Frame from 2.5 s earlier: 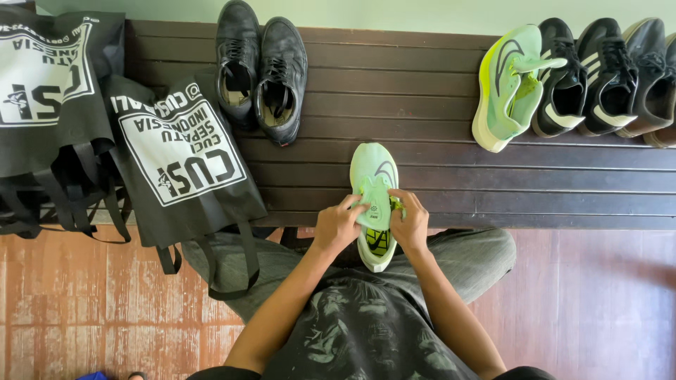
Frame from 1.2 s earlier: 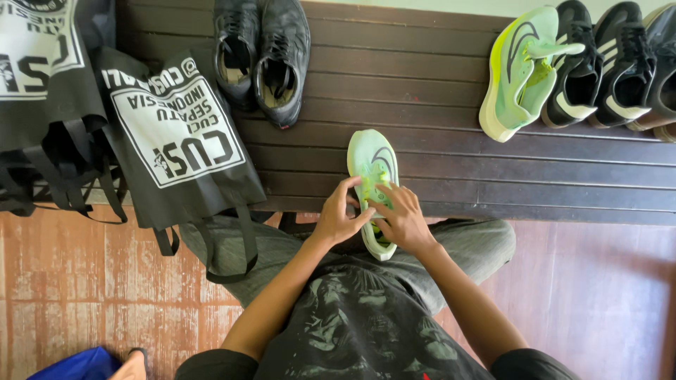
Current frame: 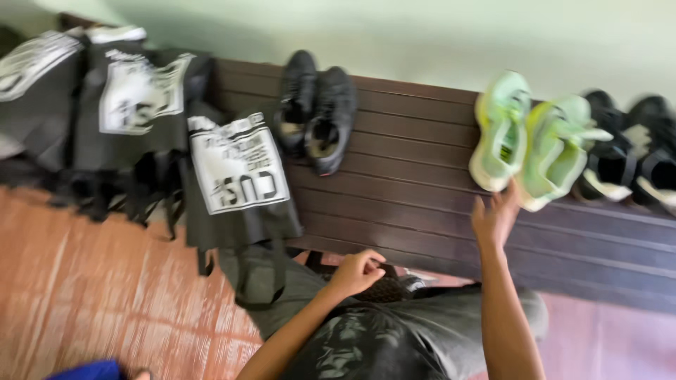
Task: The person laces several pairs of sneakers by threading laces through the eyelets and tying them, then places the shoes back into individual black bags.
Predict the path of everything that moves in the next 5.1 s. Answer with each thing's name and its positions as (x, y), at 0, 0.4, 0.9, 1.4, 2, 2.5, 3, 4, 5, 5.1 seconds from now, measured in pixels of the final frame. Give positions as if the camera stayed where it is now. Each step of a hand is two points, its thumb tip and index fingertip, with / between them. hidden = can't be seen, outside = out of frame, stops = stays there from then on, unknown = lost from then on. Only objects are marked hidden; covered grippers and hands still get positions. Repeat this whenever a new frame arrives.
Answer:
black CUSI tote bag: (239, 177) (239, 171) (242, 185) (240, 194) (270, 260) (282, 263) (277, 251) (250, 217) (264, 221) (272, 228)
left hand: (383, 271)/(383, 262) (288, 202)/(261, 171) (207, 209)/(162, 215) (188, 232)/(197, 230) (199, 259)/(205, 255) (284, 182)/(266, 175) (249, 195)/(244, 189) (203, 219)/(222, 192) (149, 215)/(153, 201) (147, 228)/(156, 218)
right hand: (477, 198)/(510, 177) (464, 262)/(481, 243) (381, 262)/(382, 249) (280, 220)/(294, 214) (304, 347)/(310, 340) (358, 225)/(374, 223) (307, 238)/(317, 223) (283, 237)/(275, 218) (372, 238)/(359, 244) (377, 242)/(371, 254)

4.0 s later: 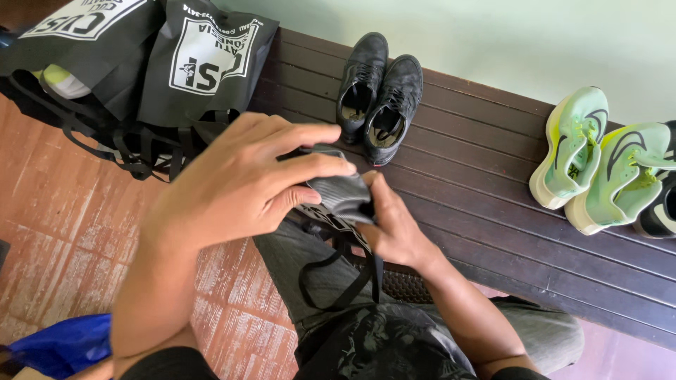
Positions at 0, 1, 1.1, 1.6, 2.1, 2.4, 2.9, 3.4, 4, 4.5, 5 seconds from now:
black CUSI tote bag: (333, 195) (355, 204) (360, 212) (389, 225) (383, 197) (312, 133) (297, 148) (298, 149) (320, 89) (320, 70) (272, 65)
pair of black sneakers: (379, 98) (379, 98) (379, 98) (379, 98) (379, 98) (379, 98) (386, 85) (389, 86) (459, 143) (456, 144) (358, 54)
left hand: (310, 192)/(343, 166) (250, 182)/(257, 168) (243, 195)/(251, 186) (267, 180)/(268, 154) (322, 161)/(330, 115) (340, 90)/(296, 2) (308, 190)/(289, 161) (275, 183)/(266, 177) (279, 103)/(263, 94) (340, 148)/(315, 116) (321, 155)/(304, 133)
right hand: (362, 219)/(359, 200) (434, 230)/(417, 235) (435, 235)/(428, 246) (487, 249)/(504, 200) (357, 243)/(389, 171) (334, 172)/(347, 181) (373, 143)/(372, 117) (380, 142)/(373, 120) (429, 192)/(449, 183) (427, 191)/(446, 183) (327, 112)/(350, 103)

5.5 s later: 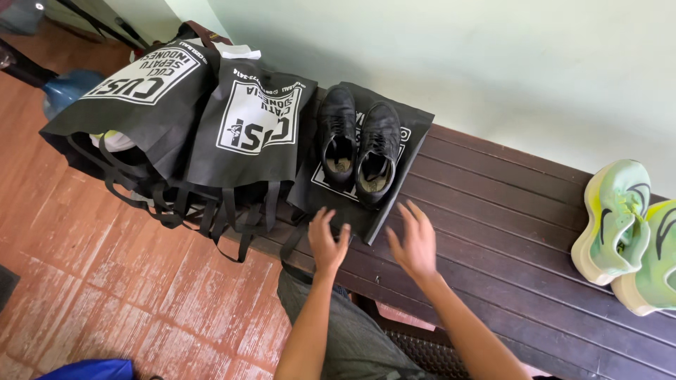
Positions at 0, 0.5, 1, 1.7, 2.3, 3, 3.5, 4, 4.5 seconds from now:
black CUSI tote bag with paper tag: (254, 125) (260, 130) (338, 232) (479, 269) (474, 276) (478, 277) (447, 201) (296, 147) (300, 144)
white sneaker: hidden hidden hidden hidden hidden hidden (514, 378) (582, 320) (482, 271)
white sneaker: hidden hidden hidden hidden hidden hidden (596, 372) (648, 354) (537, 292)
left hand: (348, 224)/(334, 209) (192, 145)/(204, 128) (299, 133)/(299, 143) (508, 333)/(510, 332) (422, 276)/(394, 268) (419, 225)/(405, 227) (367, 128)/(376, 127) (156, 72)/(173, 58) (246, 75)/(191, 51)
right hand: (389, 227)/(400, 202) (480, 314)/(494, 303) (485, 337)/(493, 318) (489, 322)/(496, 302) (490, 322)/(494, 305) (486, 331)/(493, 319) outside (574, 361)/(592, 357) (498, 319)/(506, 316)

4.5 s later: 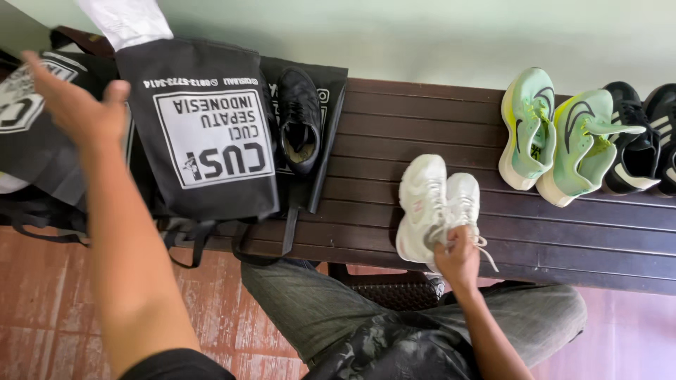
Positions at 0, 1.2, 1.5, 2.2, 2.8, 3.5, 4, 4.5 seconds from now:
black CUSI tote bag with paper tag: (206, 132) (186, 141) stops
white sneaker: (423, 207) (385, 223) (397, 246) stops
white sneaker: (463, 211) (435, 215) (440, 220) (443, 224) stops
left hand: (120, 72)/(35, 60) (382, 255)/(375, 221) (389, 279)/(385, 245) (401, 266)/(397, 265) (401, 273)/(396, 253) (366, 258)/(362, 230) (388, 271)/(386, 256) (381, 263)/(382, 260)
right hand: (445, 246)/(449, 241) (432, 253)/(429, 245) (440, 262)/(438, 253) (420, 267)/(426, 272) (434, 260)/(417, 259) (427, 297)/(406, 280) (405, 255)/(408, 257) (415, 256)/(434, 275)

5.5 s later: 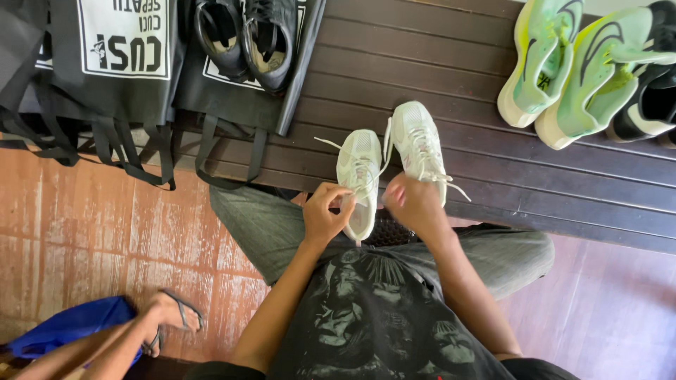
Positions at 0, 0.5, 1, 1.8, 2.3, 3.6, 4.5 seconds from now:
white sneaker: (359, 182) (366, 191) (367, 194) (376, 189) (376, 191) (372, 184) (384, 172)
left hand: (354, 198)/(351, 193) (353, 200)/(346, 212) (354, 204)/(349, 214) (337, 177)/(327, 193) (332, 187)/(316, 167) (360, 191)/(369, 188) (360, 189)/(371, 170)
right hand: (382, 196)/(391, 192) (381, 212)/(388, 213) (381, 218)/(390, 217) (385, 214)/(391, 197) (387, 212)/(390, 201) (382, 207)/(387, 212) (499, 164)/(486, 187)

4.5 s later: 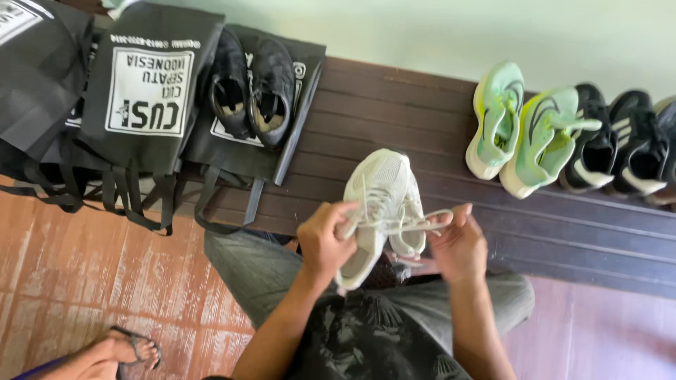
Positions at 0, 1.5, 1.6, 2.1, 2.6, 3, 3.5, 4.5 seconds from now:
white sneaker: (370, 211) (357, 219) (347, 223) (377, 220) (382, 231) (391, 237) (384, 238) (381, 260)
left hand: (349, 226)/(358, 209) (340, 229)/(339, 207) (330, 229)/(329, 209) (363, 233)/(365, 219) (370, 240)/(371, 224) (370, 240)/(384, 230) (364, 243)/(370, 224) (371, 257)/(361, 260)
right hand: (469, 205)/(460, 225) (487, 212)/(485, 224) (469, 213)/(470, 219) (383, 242)/(383, 234) (397, 249)/(398, 256) (384, 257)/(389, 269) (385, 253)/(391, 226) (397, 223)/(406, 230)

